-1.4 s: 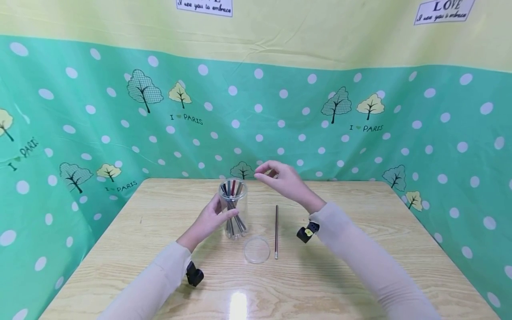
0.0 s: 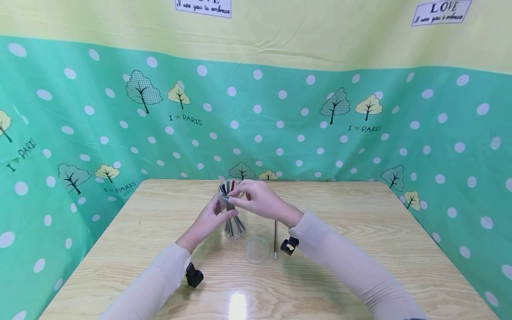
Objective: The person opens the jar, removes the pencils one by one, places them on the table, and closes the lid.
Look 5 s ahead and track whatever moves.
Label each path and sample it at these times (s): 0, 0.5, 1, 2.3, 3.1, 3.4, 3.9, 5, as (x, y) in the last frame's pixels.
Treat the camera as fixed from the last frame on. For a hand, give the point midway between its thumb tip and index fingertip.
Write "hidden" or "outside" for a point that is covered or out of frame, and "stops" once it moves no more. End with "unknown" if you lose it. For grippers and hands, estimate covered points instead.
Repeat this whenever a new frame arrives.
dark striped pencil with white eraser: hidden hidden hidden hidden (238, 209) (239, 201) (240, 180) (257, 164)
right hand: (226, 201) (226, 201) (225, 200) (224, 202) (226, 191) (228, 183) (235, 161) (264, 136)

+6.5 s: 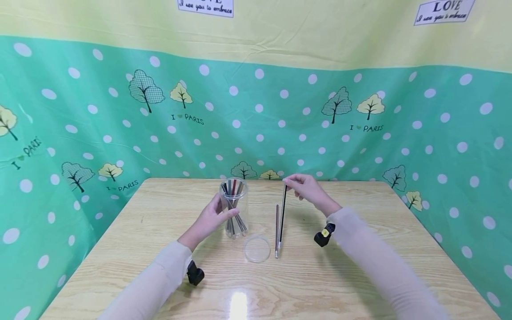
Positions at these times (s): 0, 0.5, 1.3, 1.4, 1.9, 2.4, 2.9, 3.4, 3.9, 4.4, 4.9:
dark striped pencil with white eraser: (282, 216) (282, 228) stops
right hand: (281, 182) (279, 195) (278, 203) (278, 203) (277, 204) (276, 205) (275, 206) (275, 206) (276, 206) (279, 200) (279, 190)

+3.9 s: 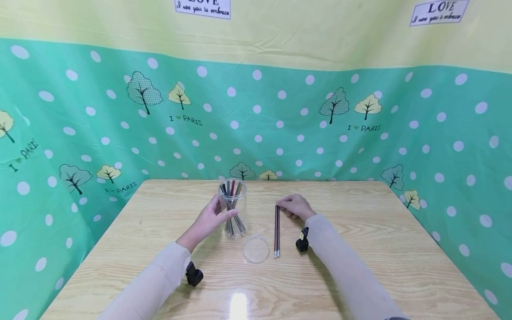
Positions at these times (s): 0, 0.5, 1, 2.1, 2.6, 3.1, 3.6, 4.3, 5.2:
right hand: (275, 206) (277, 200) (278, 190) (256, 180) (241, 181) (228, 191) (220, 195) stops

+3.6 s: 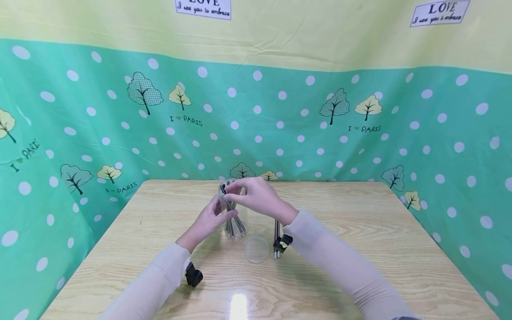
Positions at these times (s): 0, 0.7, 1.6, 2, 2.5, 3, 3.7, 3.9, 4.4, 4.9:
dark striped pencil with white eraser: hidden hidden hidden (232, 213) (233, 208) (235, 200) (237, 180) (237, 176) (245, 164) (262, 163)
right hand: (220, 195) (219, 198) (219, 198) (220, 198) (221, 189) (220, 183) (229, 160) (232, 156) (246, 136) (263, 131)

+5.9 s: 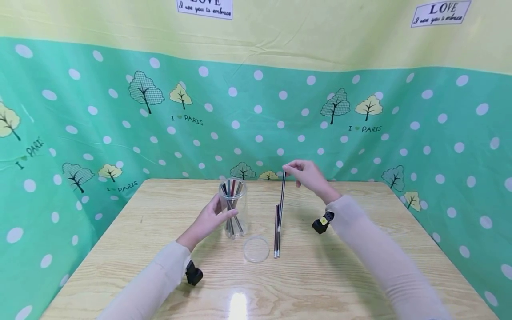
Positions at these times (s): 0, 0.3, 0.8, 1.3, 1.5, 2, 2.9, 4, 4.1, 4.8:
dark striped pencil with white eraser: (282, 200) (284, 211) (282, 225) (283, 229) stops
right hand: (280, 168) (282, 180) (281, 195) (280, 202) (279, 203) (278, 206) (277, 207) (277, 193) (275, 190) (249, 178)

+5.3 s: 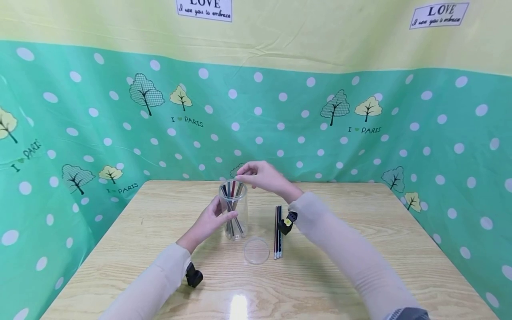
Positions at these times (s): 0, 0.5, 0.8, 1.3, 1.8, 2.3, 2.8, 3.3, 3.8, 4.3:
dark pencil with black end: hidden hidden hidden hidden (232, 211) (233, 204) (236, 196) (237, 181) (243, 168) (253, 157)
right hand: (233, 178) (224, 185) (221, 188) (219, 192) (220, 192) (224, 187) (229, 175) (233, 161) (243, 146) (258, 133)

